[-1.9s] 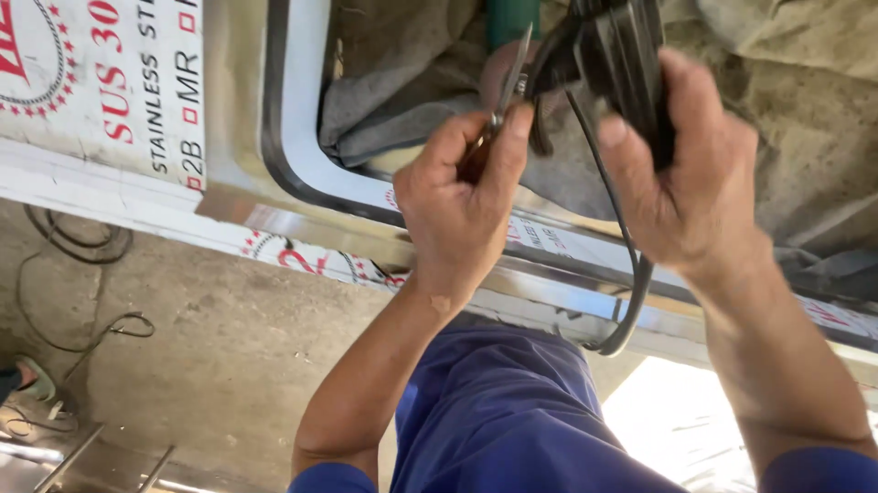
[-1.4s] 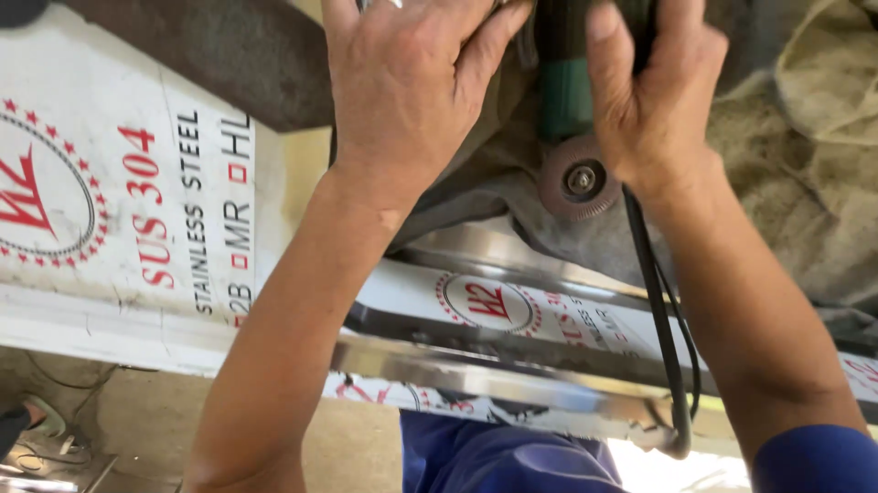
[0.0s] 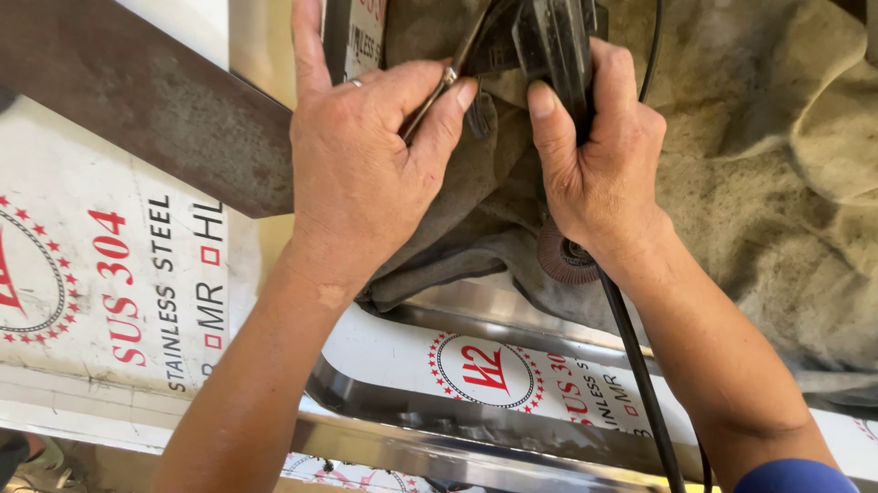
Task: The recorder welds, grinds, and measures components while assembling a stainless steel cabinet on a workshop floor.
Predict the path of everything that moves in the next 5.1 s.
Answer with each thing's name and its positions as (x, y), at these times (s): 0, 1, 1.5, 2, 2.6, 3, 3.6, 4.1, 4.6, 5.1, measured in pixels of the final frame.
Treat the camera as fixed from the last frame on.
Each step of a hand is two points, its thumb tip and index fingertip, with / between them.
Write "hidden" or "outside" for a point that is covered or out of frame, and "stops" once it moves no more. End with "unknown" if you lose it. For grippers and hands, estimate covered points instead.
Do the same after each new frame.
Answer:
black welding electrode holder: (560, 55) (552, 36) (553, 36) (557, 39) (560, 38) (556, 37) (571, 45) (662, 167) (698, 314) (811, 477)
small pointed metal scriber: (447, 78) (454, 75) (455, 75) (457, 76) (460, 78) (456, 76) (465, 87) (554, 290) (584, 417) (592, 413)
left hand: (464, 86)/(452, 88) (472, 86)/(459, 89) (473, 85)/(460, 88) (474, 89)/(461, 86) (472, 91)/(462, 74) (472, 83)/(459, 81) (481, 99)/(466, 82) (552, 312)/(538, 285) (574, 428)/(568, 412) (579, 409)/(556, 404)
right hand: (540, 93)/(568, 60) (539, 90)/(566, 53) (538, 91)/(568, 52) (539, 92)/(571, 56) (545, 94)/(568, 53) (540, 90)/(564, 53) (555, 101)/(574, 64) (644, 221)/(655, 213) (684, 368)/(687, 325) outside/(750, 470)

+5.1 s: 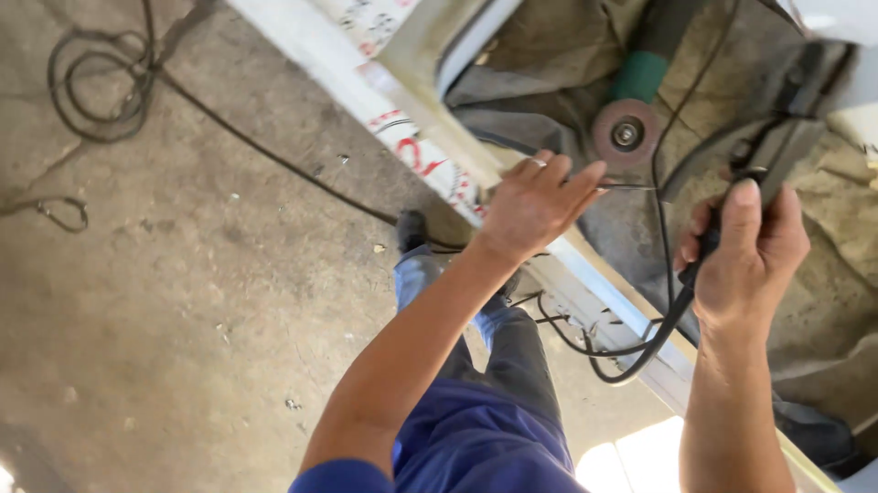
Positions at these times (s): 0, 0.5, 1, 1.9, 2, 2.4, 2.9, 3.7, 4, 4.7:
black welding electrode holder: (771, 148) (399, 276) outside outside outside outside outside outside outside outside
small pointed metal scriber: (615, 186) (319, 264) outside outside outside outside outside outside outside outside
left hand: (601, 193)/(598, 164) (320, 274)/(313, 274) outside outside outside outside outside outside outside outside
right hand: (751, 184)/(724, 187) (514, 260)/(513, 260) (57, 138)/(97, 143) outside outside outside outside outside outside outside

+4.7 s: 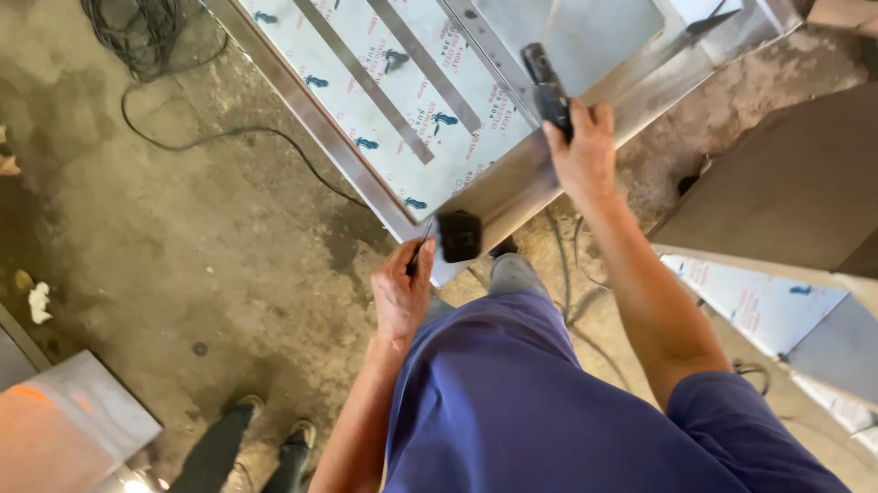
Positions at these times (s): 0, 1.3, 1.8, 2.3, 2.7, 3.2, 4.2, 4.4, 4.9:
black welding electrode holder: (550, 99) (269, 162) hidden hidden hidden hidden hidden hidden hidden
small pointed metal scriber: (421, 244) hidden outside outside outside outside (68, 30) (75, 40) (58, 7)
black tape measure: (458, 236) (458, 236) (466, 234) (210, 88) outside outside (24, 25) (32, 35) outside
left hand: (430, 243)/(424, 241) (9, 252)/(72, 255) outside outside outside outside outside outside outside

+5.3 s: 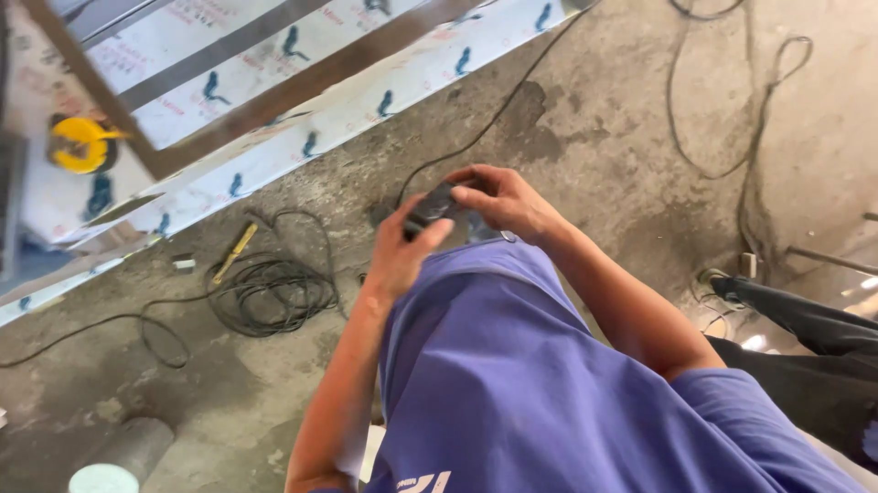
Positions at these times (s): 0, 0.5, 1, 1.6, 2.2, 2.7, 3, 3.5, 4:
small pointed metal scriber: (448, 175) (470, 157) (487, 143) (476, 114) (453, 136) (437, 92) (429, 70) hidden hidden
black tape measure: (434, 211) (502, 197) (465, 161) (444, 138) (418, 166) (399, 123) (409, 105) (419, 112) (399, 120)
left hand: (443, 223)/(437, 202) (490, 238)/(472, 238) (474, 258)/(469, 261) (342, 223)/(329, 204) outside (392, 117)/(398, 111) (405, 91)/(415, 87) (425, 103)/(410, 80) (391, 117)/(385, 105)
right hand: (455, 196)/(446, 192) (505, 188)/(509, 196) (471, 156)/(482, 163) (462, 125)/(463, 127) (440, 149)/(443, 152) (415, 121)/(409, 109) (417, 94)/(411, 78) (419, 86)/(417, 83) (489, 52)/(489, 52)

